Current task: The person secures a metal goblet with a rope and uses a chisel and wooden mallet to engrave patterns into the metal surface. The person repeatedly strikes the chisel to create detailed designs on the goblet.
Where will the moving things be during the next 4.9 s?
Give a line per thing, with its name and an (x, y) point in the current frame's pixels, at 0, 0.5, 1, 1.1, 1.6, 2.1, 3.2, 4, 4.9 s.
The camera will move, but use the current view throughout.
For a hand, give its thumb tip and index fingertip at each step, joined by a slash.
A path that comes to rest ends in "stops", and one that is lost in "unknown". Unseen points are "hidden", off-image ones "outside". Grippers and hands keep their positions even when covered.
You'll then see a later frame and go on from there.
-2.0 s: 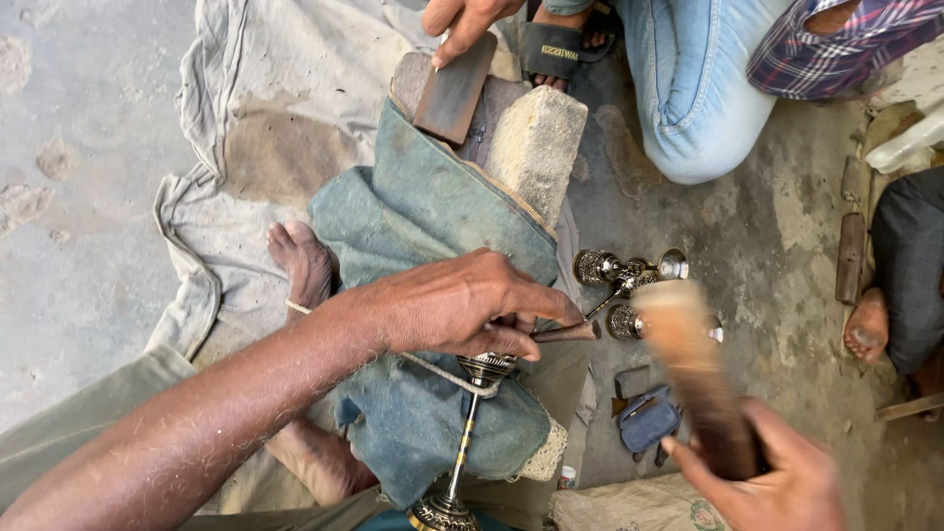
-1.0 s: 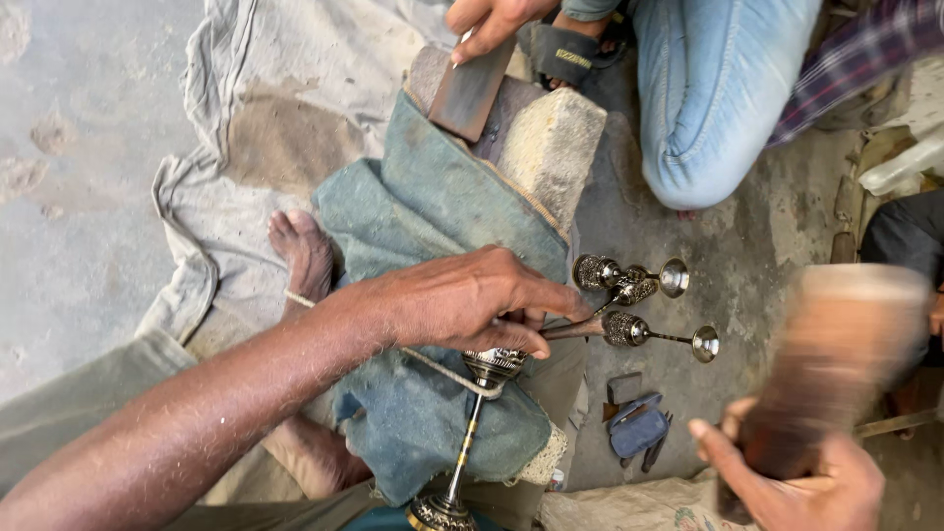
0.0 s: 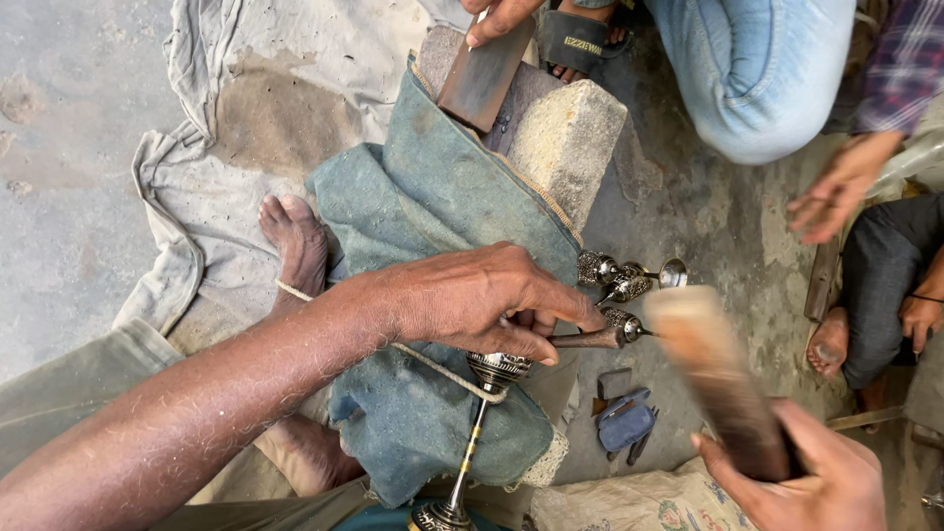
wooden mallet stick: (720, 383) (608, 398) (723, 296) (681, 298) (674, 269) (639, 303) (636, 303) (627, 299) (620, 269)
small metal chisel: (581, 339) (542, 273) (550, 282) (550, 274) (541, 271) (539, 275) (545, 274) (549, 266) (504, 254)
left hand: (555, 367)/(603, 329) (541, 314)/(542, 270) (547, 313)/(543, 271) (547, 312)/(553, 263) (536, 309)/(549, 250) (531, 309)/(547, 252) (537, 311)/(554, 261) (556, 310)/(546, 268) (503, 299)/(501, 243)
right hand: (715, 447)/(743, 428) (586, 447)/(596, 412) (668, 374)/(701, 334) (678, 366)/(712, 315) (676, 344)/(700, 279) (667, 345)/(695, 284) (661, 355)/(681, 304) (626, 368)/(646, 314) (658, 317)/(668, 253)

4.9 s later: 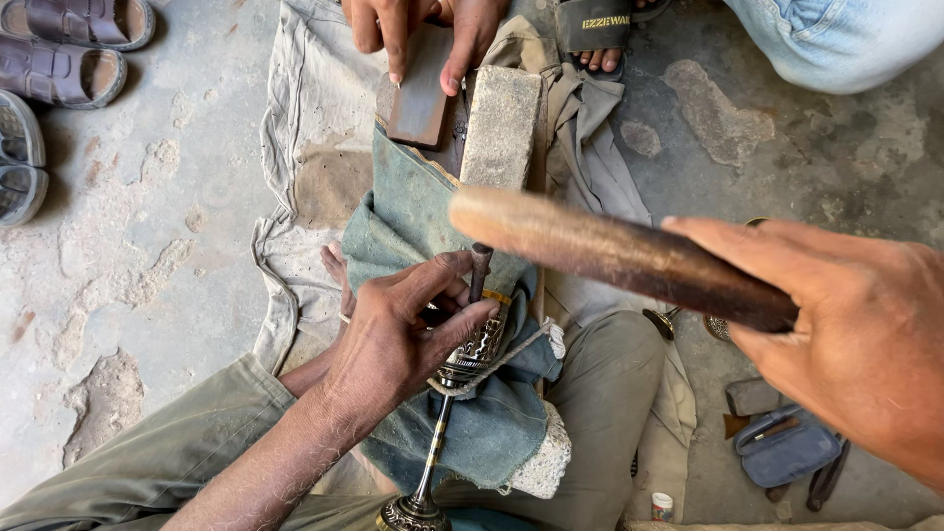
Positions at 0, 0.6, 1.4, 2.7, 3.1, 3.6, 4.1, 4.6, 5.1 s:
wooden mallet stick: (627, 258) (609, 261) (617, 275) (685, 198) (608, 210) (579, 210) (583, 200) (587, 243) (621, 163)
small metal chisel: (478, 276) (485, 277) (490, 286) (433, 263) (451, 268) (449, 266) (457, 262) stops
left hand: (486, 319)/(476, 266) (487, 320)/(480, 266) (492, 322)/(491, 271) (465, 294)/(425, 289) (472, 301)/(436, 289) (470, 298)/(445, 277) (473, 297)/(454, 260) (475, 298)/(454, 267) (476, 301)/(461, 259)
right hand: (708, 305)/(684, 222) (669, 317)/(664, 225) (671, 324)/(669, 235) (718, 312)/(748, 235) (719, 283)/(697, 179) (680, 260)/(655, 163) (674, 283)/(652, 196) (665, 279)/(648, 198) (690, 273)/(675, 193)

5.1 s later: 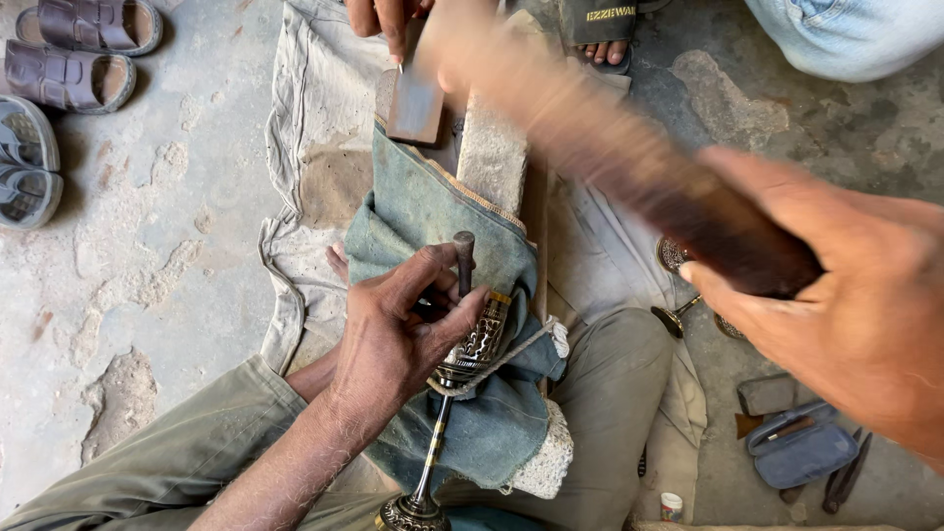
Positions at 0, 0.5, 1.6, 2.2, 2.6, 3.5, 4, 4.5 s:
wooden mallet stick: (622, 155) (623, 260) (678, 300) (794, 259) (715, 313) (730, 395) (900, 479) (740, 361)
small metal chisel: (465, 265) (462, 275) (532, 287) (538, 289) (531, 304) (504, 341) (508, 327) (512, 322)
left hand: (478, 301)/(462, 258) (481, 302)/(457, 271) (519, 322)/(541, 259) (522, 329)/(538, 275) (525, 327)/(543, 282) (486, 375)/(528, 329) (491, 366)/(529, 319) (492, 354)/(525, 296)
right hand: (699, 267)/(680, 184) (707, 285)/(688, 195) (690, 385)/(710, 287) (730, 357)/(758, 311) (736, 393)/(762, 314) (745, 477)/(779, 447) (715, 480)/(746, 459) (746, 453)/(773, 429)

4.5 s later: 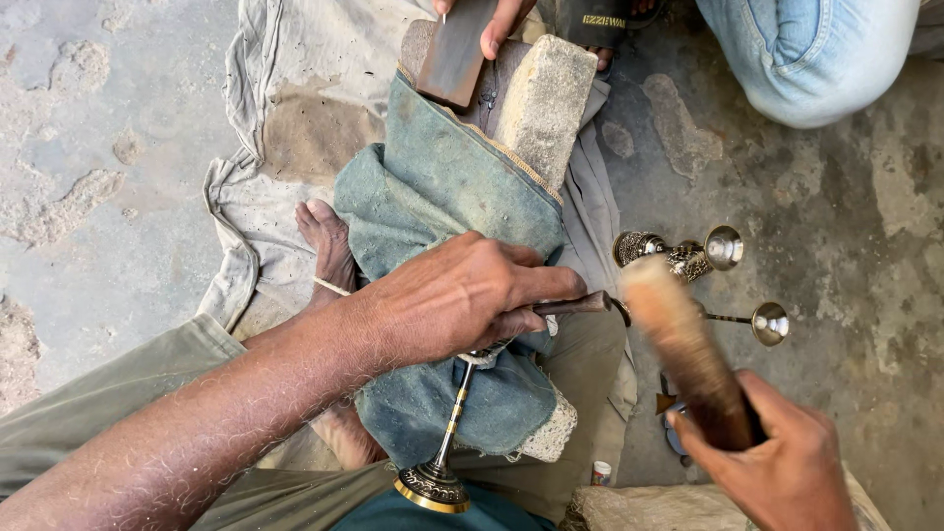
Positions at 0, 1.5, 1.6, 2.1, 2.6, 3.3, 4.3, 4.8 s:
wooden mallet stick: (687, 354) (670, 262) (694, 244) (811, 282) (711, 283) (821, 252) (804, 221) (817, 192)
small metal chisel: (568, 305) (488, 272) (456, 257) (554, 246) (575, 259) (573, 253) (560, 242) (557, 236)
left hand: (546, 333)/(582, 284) (494, 302)/(485, 246) (485, 288)/(472, 234) (549, 287)/(564, 231) (559, 296)/(584, 241) (556, 291)/(579, 231) (547, 284)/(566, 221) (544, 280)/(566, 214)
right hand: (685, 424)/(707, 406) (761, 299)/(751, 211) (754, 314)/(780, 241) (699, 378)/(724, 338) (706, 356)/(718, 308) (728, 344)/(743, 300) (736, 309)/(749, 261) (743, 292)/(756, 235)

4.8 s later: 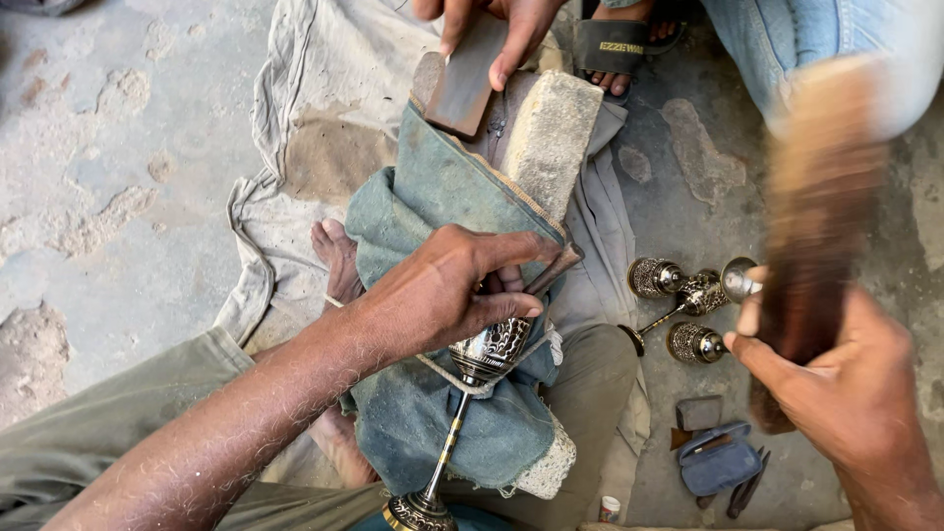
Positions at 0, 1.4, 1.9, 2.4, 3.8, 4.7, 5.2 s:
wooden mallet stick: (811, 236) (859, 211) (636, 176) (568, 180) (593, 205) (692, 105) (632, 232)
small metal chisel: (549, 273) (509, 255) (462, 266) (465, 265) stops
left hand: (534, 316)/(558, 251) (521, 299)/(523, 239) (490, 295)/(456, 283) (489, 298)/(463, 283) (493, 296)/(479, 268) (492, 295)/(471, 277) (496, 294)/(468, 290)
right hand: (737, 332)/(751, 275) (783, 329)/(811, 279) (782, 248)/(742, 167) (744, 240)/(696, 164) (743, 235)/(692, 187) (721, 221)/(709, 131) (762, 274)/(710, 170)

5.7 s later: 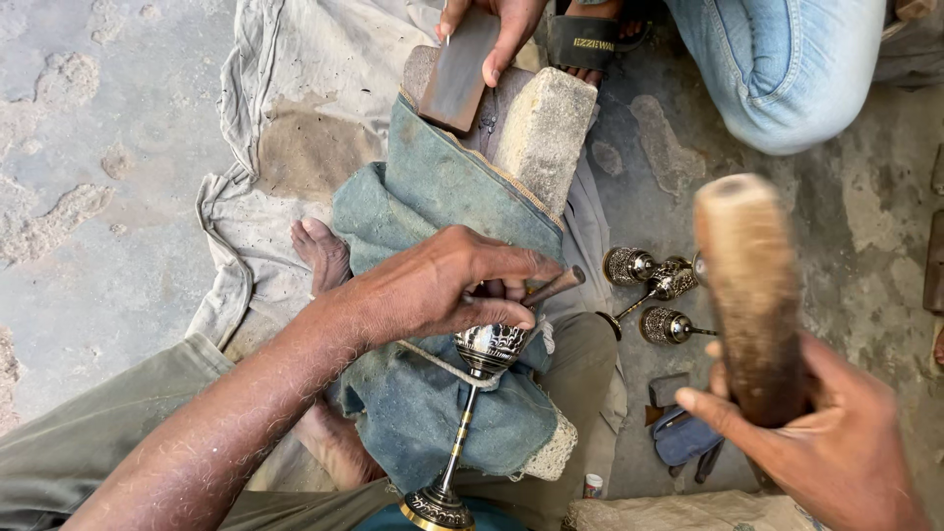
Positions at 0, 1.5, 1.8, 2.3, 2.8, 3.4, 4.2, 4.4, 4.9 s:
wooden mallet stick: (755, 302) (842, 224) (641, 380) (516, 439) (514, 437) (533, 523) (615, 417) (628, 395) (693, 360)
small metal chisel: (550, 289) (543, 270) (403, 266) (403, 402) (402, 507) outside (510, 298) (541, 319) (554, 336)
engraved metal goblet: (475, 388) (475, 388) (475, 388) (471, 367) (468, 362) (446, 369) (475, 395) stops
left hand: (533, 330)/(564, 273) (530, 309)/(543, 260) (429, 313)/(428, 278) (426, 497)/(448, 454) (392, 485)/(440, 446) (369, 506)/(401, 465) (513, 338)/(508, 310) (534, 352)/(551, 305) (541, 363)/(574, 319)
right hand: (709, 398)/(731, 354) (713, 364)/(727, 338) (611, 413)/(628, 382) (508, 464)/(539, 411) (501, 456)/(529, 415) (548, 402)/(582, 354) (600, 473)/(623, 399) (593, 436)/(602, 380) (622, 401)/(638, 379)

